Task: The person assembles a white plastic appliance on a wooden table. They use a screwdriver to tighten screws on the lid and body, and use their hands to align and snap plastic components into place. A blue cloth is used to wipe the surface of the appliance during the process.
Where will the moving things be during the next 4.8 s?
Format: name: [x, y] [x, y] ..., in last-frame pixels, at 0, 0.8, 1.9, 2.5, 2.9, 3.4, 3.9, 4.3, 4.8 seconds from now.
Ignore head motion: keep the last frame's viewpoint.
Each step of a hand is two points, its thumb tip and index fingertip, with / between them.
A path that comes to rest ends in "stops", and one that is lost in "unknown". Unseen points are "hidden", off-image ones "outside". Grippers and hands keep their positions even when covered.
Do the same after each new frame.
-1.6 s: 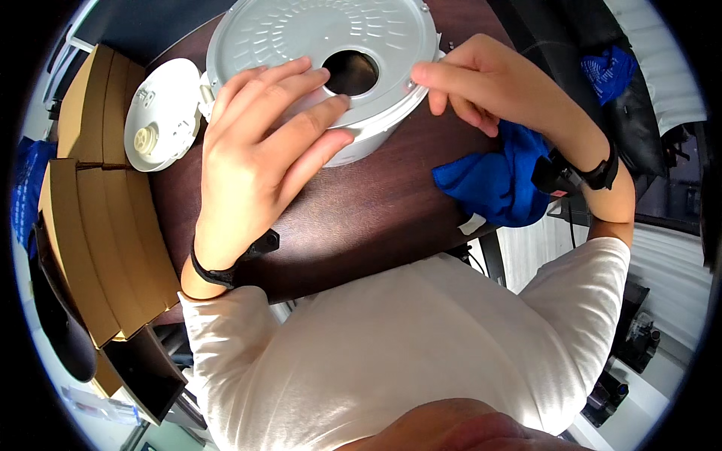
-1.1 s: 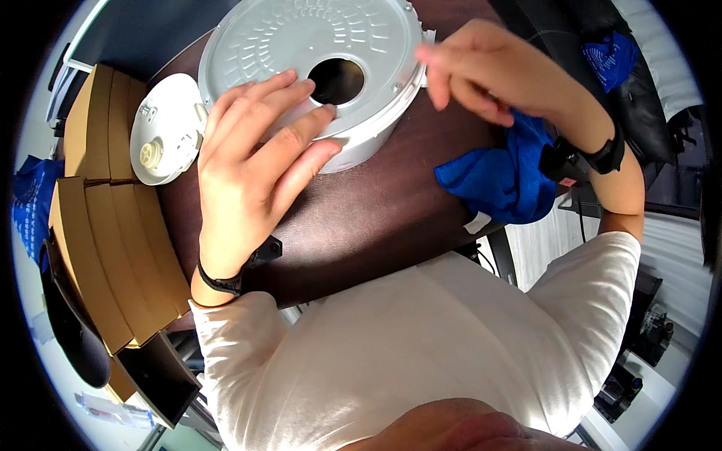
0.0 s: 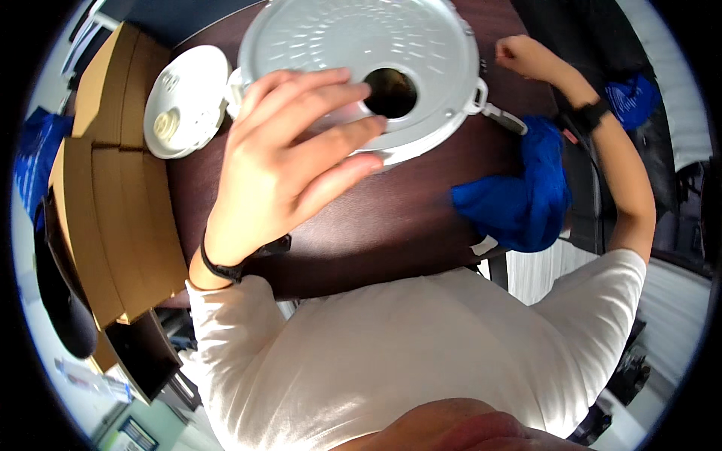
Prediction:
white rice cooker with gray inner lid: [359, 65] [326, 102] [335, 95] [333, 101] [330, 103] [326, 100] [324, 100] [324, 101] [318, 103]
small silver screw: [496, 60] [333, 98] [352, 119] [351, 131] [342, 136] [352, 131] stops
left hand: [368, 170]/[366, 126] [310, 133]/[294, 95] [308, 141]/[304, 104] [309, 141]/[311, 112] [312, 142]/[310, 113] [313, 141]/[309, 114] [315, 140]/[311, 113] [313, 139]/[312, 114] [310, 134]/[307, 111]
right hand: [497, 57]/[505, 60] [338, 92]/[325, 113] [353, 107]/[357, 105] [360, 128]/[370, 129] [342, 134]/[370, 137] [362, 124]/[366, 121] [351, 126]/[356, 122] [353, 121]/[359, 121] [353, 136]/[350, 125]

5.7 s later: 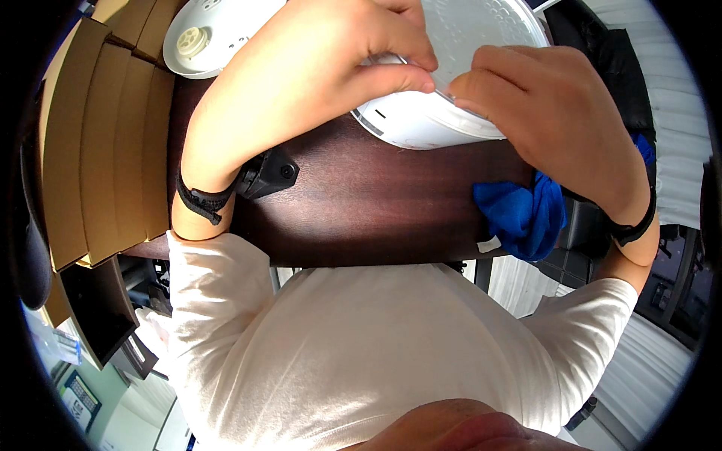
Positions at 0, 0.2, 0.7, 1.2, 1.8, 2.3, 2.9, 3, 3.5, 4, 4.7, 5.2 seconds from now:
white rice cooker with gray inner lid: [442, 56] [440, 57] [440, 57] [440, 58] [439, 60] [439, 60] [439, 60] [440, 61] [445, 60] [439, 64] [462, 64] [464, 59]
small silver screw: [453, 98] [446, 95] [450, 97] [451, 97] [443, 94] [446, 93] [455, 94] [447, 92] [452, 91] [427, 73] [435, 88] [418, 89]
left hand: [425, 79]/[424, 59] [424, 80]/[421, 61] [430, 81]/[426, 61] [426, 78]/[421, 57] [432, 83]/[428, 62] [421, 79]/[420, 62] [429, 83]/[429, 64] [428, 81]/[426, 63] [421, 85]/[417, 57] [424, 84]/[421, 65] [411, 99]/[433, 78] [389, 103]/[411, 64]
right hand: [472, 104]/[466, 88] [451, 96]/[465, 81] [454, 101]/[465, 85] [455, 102]/[466, 89] [450, 97]/[465, 84] [455, 99]/[469, 84] [460, 98]/[464, 85] [451, 96]/[459, 85] [458, 81]/[470, 75] [438, 85]/[443, 78] [558, 158]/[566, 169] [547, 155]/[554, 159]

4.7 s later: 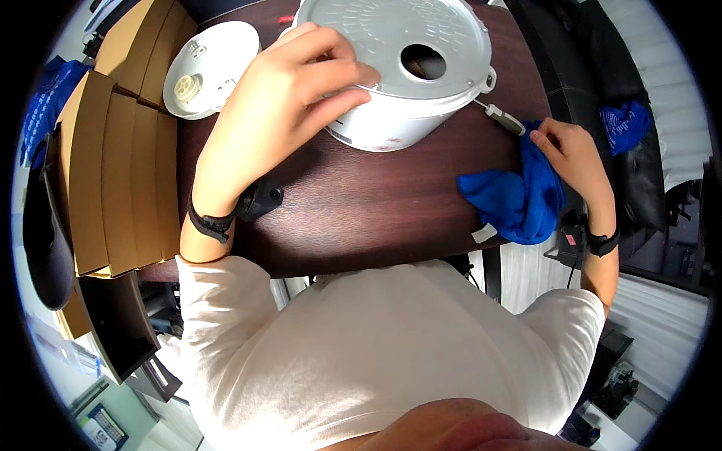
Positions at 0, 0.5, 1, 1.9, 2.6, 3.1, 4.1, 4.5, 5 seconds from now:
white rice cooker with gray inner lid: [391, 61] [400, 56] [397, 49] [379, 37] [388, 37] [385, 38] [383, 16] [376, 23] [375, 30]
small silver screw: hidden [492, 78] [492, 78] [492, 78] [491, 74] [491, 71] [447, 52] [429, 46] [421, 54]
left hand: [357, 101]/[369, 78] [342, 109]/[352, 72] [349, 104]/[340, 69] [442, 36]/[419, 27] [370, 71]/[362, 41] [367, 61]/[363, 42] [431, 60]/[433, 38] [415, 52]/[415, 35] [401, 63]/[399, 43]
right hand: [534, 133]/[547, 142] [528, 134]/[537, 137] [528, 137]/[535, 136] [506, 84]/[510, 79] [481, 76]/[490, 77] [493, 70]/[502, 73] [448, 62]/[440, 84] [430, 44]/[426, 52] [425, 48]/[425, 48]

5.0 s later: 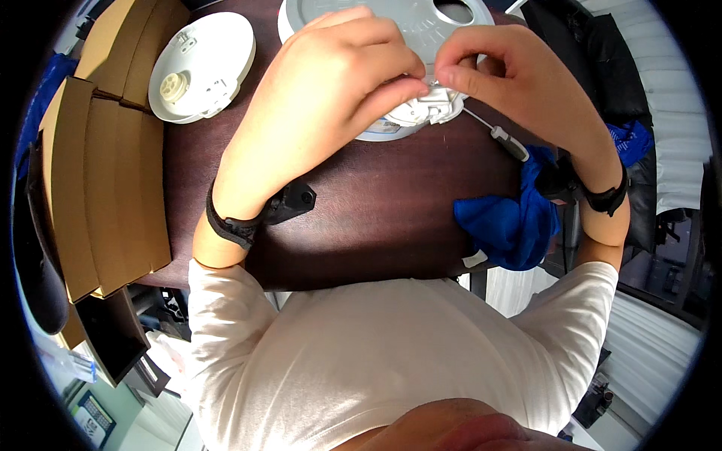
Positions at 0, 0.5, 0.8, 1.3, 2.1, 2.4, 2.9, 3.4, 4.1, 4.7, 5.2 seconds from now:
right hand: [442, 79]/[440, 76] [436, 80]/[441, 76] [438, 76]/[440, 69] [441, 80]/[441, 70] [438, 82]/[441, 70] [436, 82]/[437, 67] [442, 84]/[438, 69] [435, 87]/[461, 85] [442, 88]/[443, 73] [441, 90]/[440, 75] [452, 87]/[450, 73]

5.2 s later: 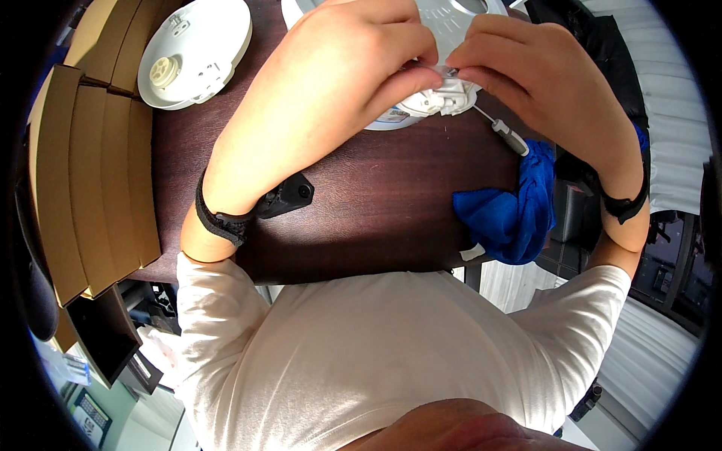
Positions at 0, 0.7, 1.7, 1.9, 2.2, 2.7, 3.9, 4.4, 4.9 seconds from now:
white rice cooker with gray inner lid: [394, 42] [395, 42] [394, 42] [393, 41] [396, 41] [415, 81] [413, 47] [398, 40] [396, 41]
small silver screw: [453, 71] [446, 71] [449, 70] [448, 69] [455, 73] hidden [500, 138] [450, 68] [448, 67]
left hand: [431, 85]/[427, 57] [430, 80]/[421, 56] [434, 79]/[423, 54] [435, 80]/[422, 52] [440, 74]/[433, 51] [403, 63]/[402, 48] [421, 75]/[416, 57] [427, 80]/[424, 56] [431, 78]/[424, 56]
right hand: [465, 78]/[464, 63] [469, 75]/[467, 66] [465, 81]/[473, 64] [467, 76]/[468, 62] [481, 66]/[475, 59] [575, 170]/[575, 168] [510, 149]/[511, 148] [469, 71]/[469, 73] [471, 65]/[476, 89]

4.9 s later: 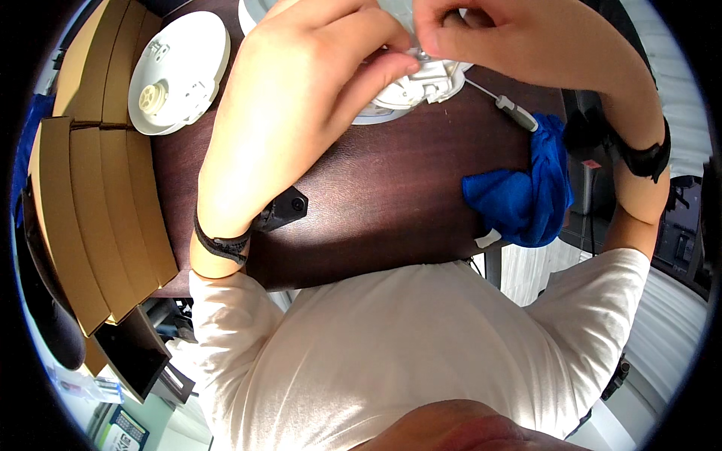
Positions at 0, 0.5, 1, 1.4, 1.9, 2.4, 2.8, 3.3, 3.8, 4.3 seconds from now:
left hand: [408, 68]/[396, 45] [405, 66]/[404, 38] [408, 71]/[416, 52] [410, 73]/[415, 52] [406, 71]/[399, 46] stops
right hand: [450, 47]/[461, 72] [435, 52]/[455, 60] [435, 46]/[442, 56] [447, 56]/[451, 42] [446, 58]/[445, 49] [445, 57]/[445, 45] [449, 59]/[450, 46] [453, 60]/[462, 45] [464, 64]/[461, 49] [460, 64]/[467, 48]

